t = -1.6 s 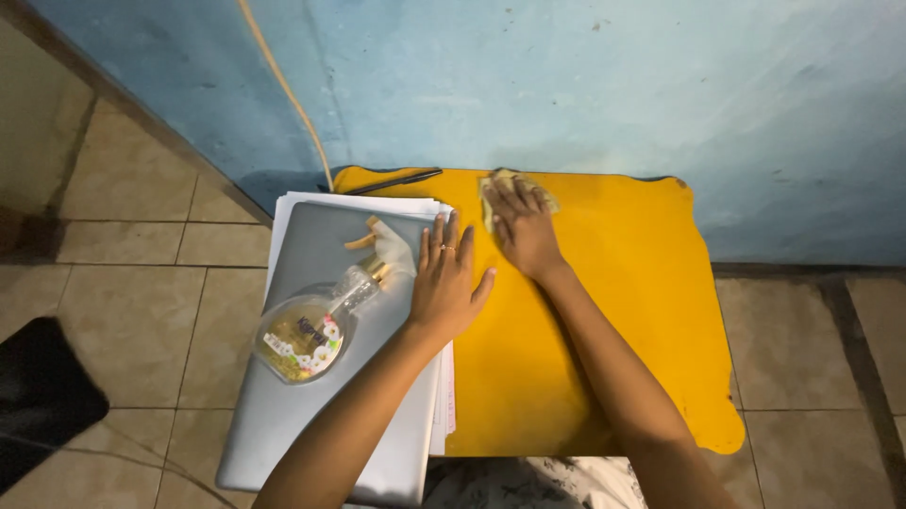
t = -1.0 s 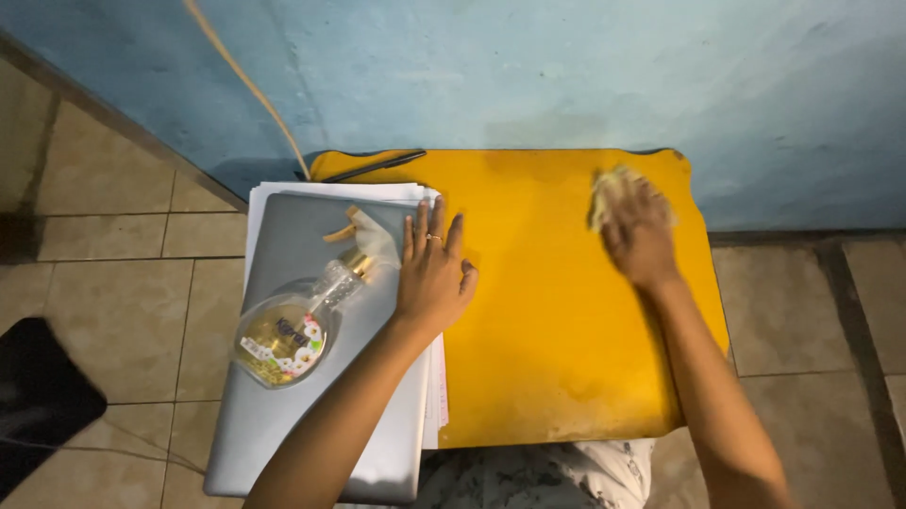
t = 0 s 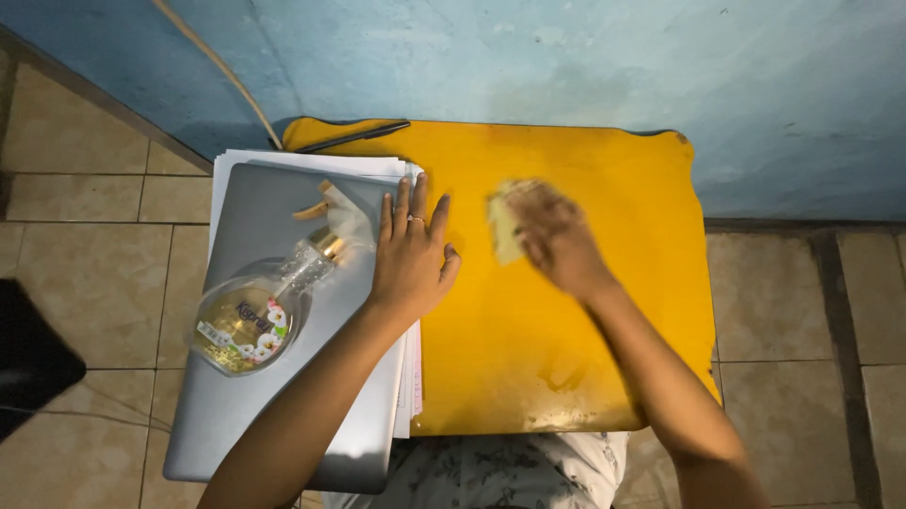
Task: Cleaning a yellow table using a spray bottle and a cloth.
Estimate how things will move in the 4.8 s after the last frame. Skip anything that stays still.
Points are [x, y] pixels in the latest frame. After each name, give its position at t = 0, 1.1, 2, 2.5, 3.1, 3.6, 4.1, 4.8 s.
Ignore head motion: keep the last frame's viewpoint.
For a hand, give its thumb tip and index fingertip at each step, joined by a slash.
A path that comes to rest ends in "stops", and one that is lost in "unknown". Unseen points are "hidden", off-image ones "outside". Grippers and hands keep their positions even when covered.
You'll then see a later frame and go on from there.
pale yellow cleaning cloth: [527, 219] [488, 250] [608, 156] [482, 192] [589, 191] [590, 203] [492, 260] [534, 153]
right hand: [522, 236]/[510, 198] [476, 285]/[461, 237] [590, 165]/[602, 127] [466, 220]/[454, 180] [568, 215]/[569, 170] [569, 226]/[566, 185] [483, 303]/[458, 274] [508, 170]/[514, 130]

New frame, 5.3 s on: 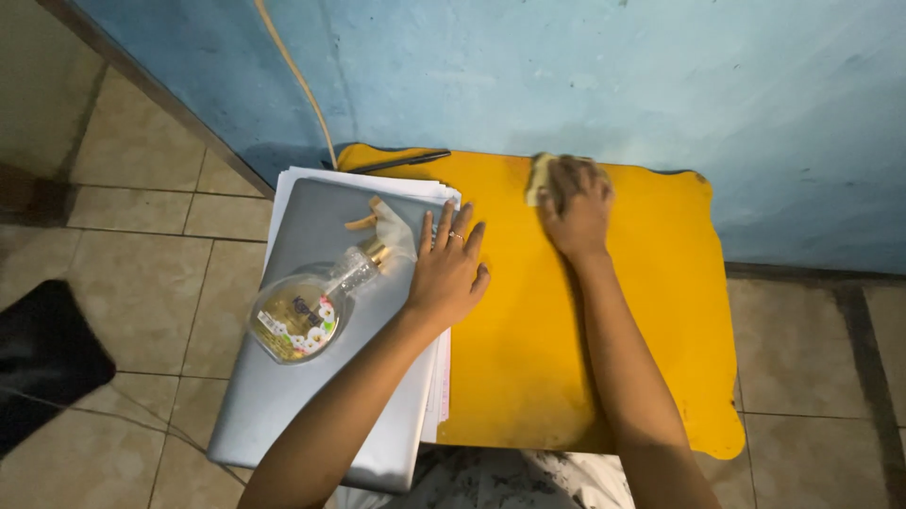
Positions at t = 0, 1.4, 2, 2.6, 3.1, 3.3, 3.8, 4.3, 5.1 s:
pale yellow cleaning cloth: [565, 181] [535, 229] [608, 198] [513, 183] [575, 185] [541, 177] [571, 192] [579, 181] [625, 212]
left hand: [483, 267]/[477, 222] [477, 270]/[474, 226] [600, 236]/[608, 195] [553, 203]/[515, 166] [609, 225]/[590, 186] [577, 204]/[555, 169] [606, 231]/[580, 183] [599, 215]/[588, 177] [646, 268]/[636, 210]
right hand: [542, 194]/[553, 164] [527, 254]/[522, 218] [649, 221]/[650, 183] [652, 214]/[653, 190] [657, 217]/[658, 191] [658, 218]/[660, 190] [657, 218]/[661, 192] [716, 210]/[728, 185] [719, 219]/[718, 181]

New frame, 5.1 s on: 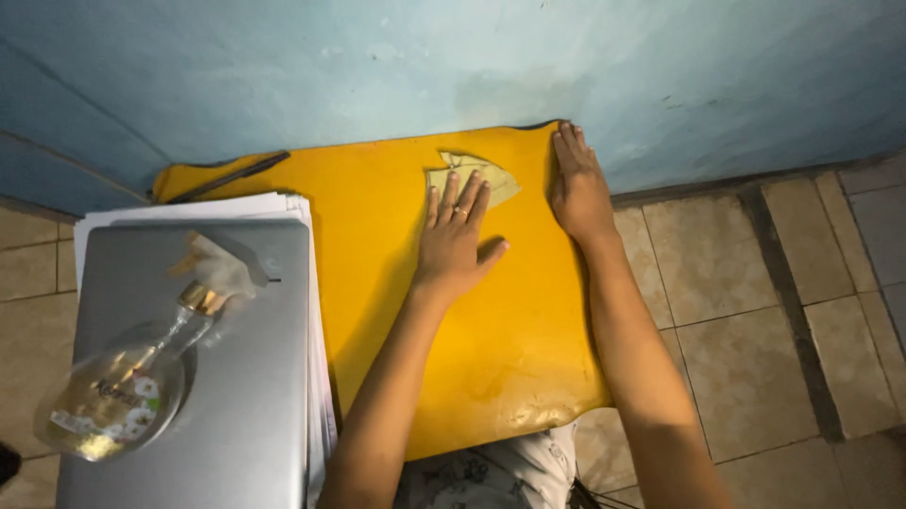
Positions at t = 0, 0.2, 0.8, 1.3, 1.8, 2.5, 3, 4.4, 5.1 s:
pale yellow cleaning cloth: [469, 185] [457, 177] [517, 214] [398, 164] [481, 189] [390, 170] [440, 170] [377, 150] [397, 165]
left hand: [503, 240]/[480, 181] [490, 222]/[469, 173] [541, 270]/[530, 216] [444, 201]/[411, 158] [519, 244]/[488, 187] [447, 200]/[403, 161] [483, 209]/[454, 163] [440, 185]/[398, 149] [452, 201]/[411, 158]

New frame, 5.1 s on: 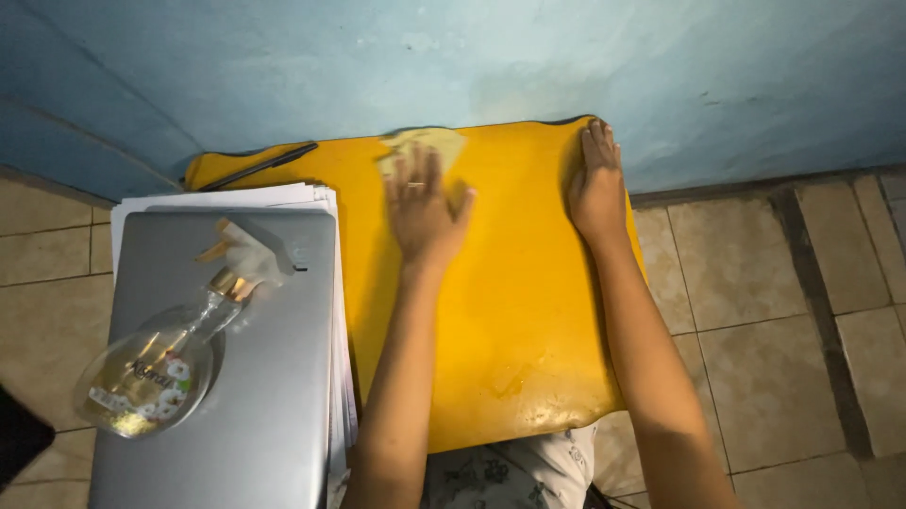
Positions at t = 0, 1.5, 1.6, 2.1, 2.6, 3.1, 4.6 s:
pale yellow cleaning cloth: [422, 156] [442, 172] [445, 171] [432, 185] [409, 217] [400, 177] [393, 191]
left hand: [474, 193]/[436, 149] [496, 209]/[453, 165] [503, 209]/[460, 164] [416, 222]/[390, 162] [381, 235]/[347, 188] [375, 236]/[345, 193] [356, 237]/[337, 196]
right hand: [591, 171]/[588, 128] [583, 173]/[568, 137] [583, 170]/[569, 135] [528, 169]/[520, 131] [404, 238]/[386, 197] [390, 198]/[385, 149] [391, 211]/[382, 166]

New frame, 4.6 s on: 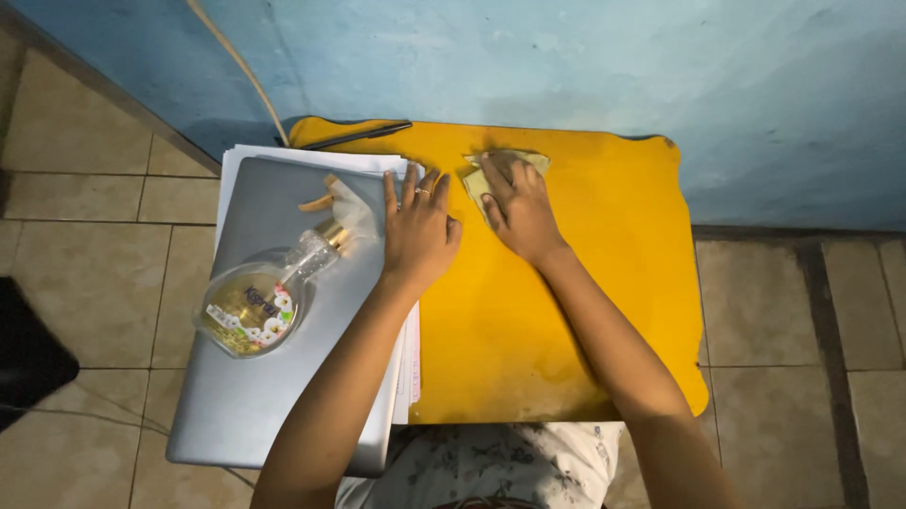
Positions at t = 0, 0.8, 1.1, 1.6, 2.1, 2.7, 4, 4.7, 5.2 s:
pale yellow cleaning cloth: [501, 180] [475, 158] [485, 201] [543, 170] [576, 190] [514, 238] [588, 176] [648, 166] [514, 216]
right hand: [488, 199]/[488, 156] [467, 187]/[464, 143] [476, 238]/[461, 198] [526, 206]/[524, 168] [555, 227]/[549, 184] [512, 273]/[494, 238] [568, 201]/[571, 162] [617, 184]/[630, 149] [503, 252]/[494, 209]

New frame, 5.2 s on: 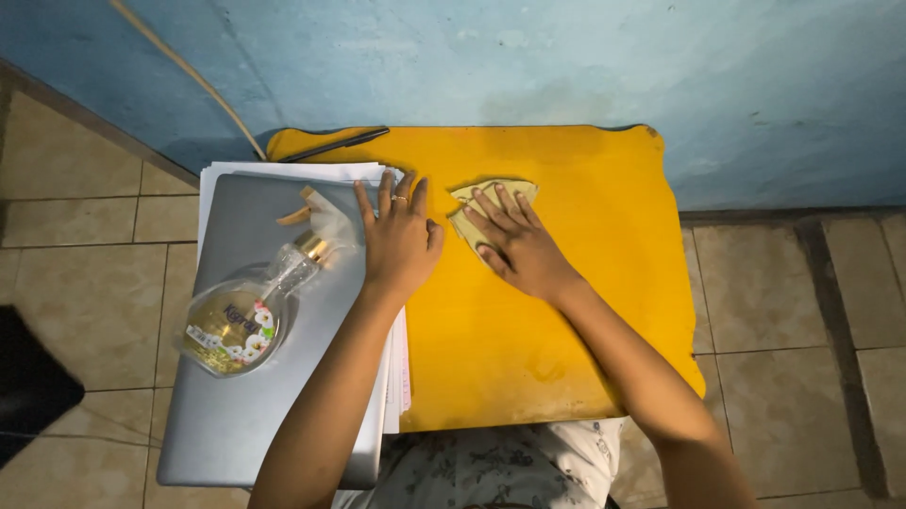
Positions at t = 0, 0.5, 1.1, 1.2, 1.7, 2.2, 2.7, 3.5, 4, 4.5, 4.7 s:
pale yellow cleaning cloth: [490, 212] [619, 157] [525, 184] [570, 161] [523, 193] [566, 164] [547, 149] [578, 146] [471, 259] [514, 169] [480, 225]
right hand: [482, 249]/[471, 207] [590, 181]/[606, 143] [509, 218]/[506, 178] [548, 189]/[553, 149] [509, 228]/[502, 188] [544, 194]/[547, 151] [524, 175]/[529, 135] [554, 175]/[558, 135] [471, 305]/[445, 267] [497, 211]/[486, 169] [473, 265]/[455, 226]

